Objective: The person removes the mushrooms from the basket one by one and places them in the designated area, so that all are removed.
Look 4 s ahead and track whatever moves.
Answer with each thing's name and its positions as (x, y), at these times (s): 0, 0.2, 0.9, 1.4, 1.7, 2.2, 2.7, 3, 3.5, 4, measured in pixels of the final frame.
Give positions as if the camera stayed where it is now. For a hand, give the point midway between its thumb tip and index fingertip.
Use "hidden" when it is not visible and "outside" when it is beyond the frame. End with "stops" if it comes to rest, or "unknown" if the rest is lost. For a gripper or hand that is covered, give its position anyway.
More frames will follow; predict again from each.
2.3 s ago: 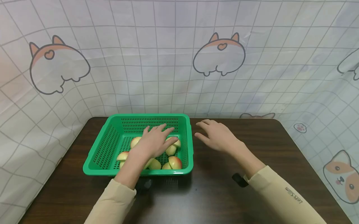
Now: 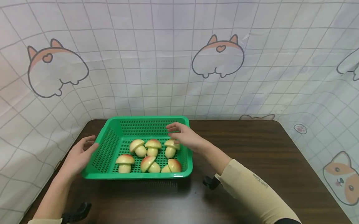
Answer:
yellow toy mushroom with reddish cap: (171, 148) (171, 148) (168, 148) (165, 150) (164, 150) (164, 150) (163, 150) (162, 150) (162, 150) (162, 147)
left hand: (100, 138) (98, 140) (98, 142) (98, 143) (97, 146) (107, 158) (123, 171) stops
right hand: (168, 130) (168, 130) (163, 131) (159, 136) (158, 138) (158, 139) (158, 141) (159, 143) (159, 145) (160, 142)

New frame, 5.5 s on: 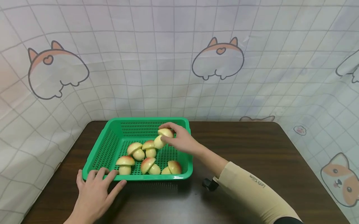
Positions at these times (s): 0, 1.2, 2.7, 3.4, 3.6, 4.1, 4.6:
yellow toy mushroom with reddish cap: (163, 138) (183, 132) (204, 135) (206, 139) stops
right hand: (160, 132) (180, 127) (200, 131) (201, 134) (201, 135) stops

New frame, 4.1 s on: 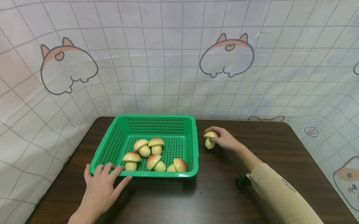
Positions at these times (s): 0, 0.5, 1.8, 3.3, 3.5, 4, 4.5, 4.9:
right hand: (206, 134) (206, 135) (207, 133) (191, 129) (186, 134) (176, 144) (168, 152) (167, 153)

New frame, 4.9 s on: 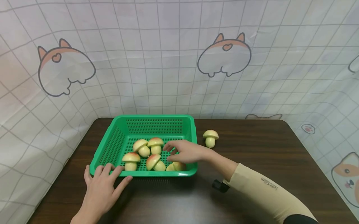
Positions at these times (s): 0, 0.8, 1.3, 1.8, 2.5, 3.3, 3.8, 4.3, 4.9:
yellow toy mushroom with reddish cap: (177, 166) (173, 166) (169, 164) (166, 164) (163, 163) (172, 143) (187, 136) (203, 133) (211, 137)
right hand: (166, 153) (164, 155) (164, 161) (164, 161) (160, 161) (167, 138) (184, 130) (200, 128) (207, 131)

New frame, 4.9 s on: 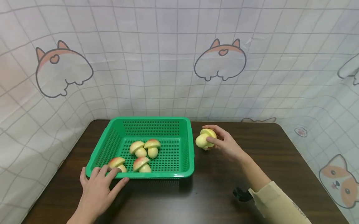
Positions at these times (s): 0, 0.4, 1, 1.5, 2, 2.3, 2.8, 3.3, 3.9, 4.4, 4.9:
yellow toy mushroom with reddish cap: (206, 139) (211, 139) (218, 139) (223, 140) (225, 140) (223, 141) (220, 141) stops
right hand: (203, 133) (208, 133) (214, 133) (219, 133) (219, 134) (217, 135) (214, 136) (214, 136) (213, 126) (200, 118) (183, 122)

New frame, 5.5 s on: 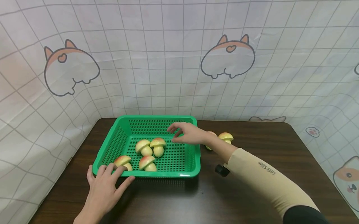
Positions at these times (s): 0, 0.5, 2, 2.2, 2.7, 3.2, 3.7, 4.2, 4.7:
yellow toy mushroom with reddish cap: (158, 146) (158, 146) (160, 156) (161, 157) (161, 157) (160, 153) (162, 146) (172, 140) (181, 136)
right hand: (169, 136) (161, 143) (156, 152) (156, 154) (156, 154) (155, 150) (157, 144) (166, 137) (175, 133)

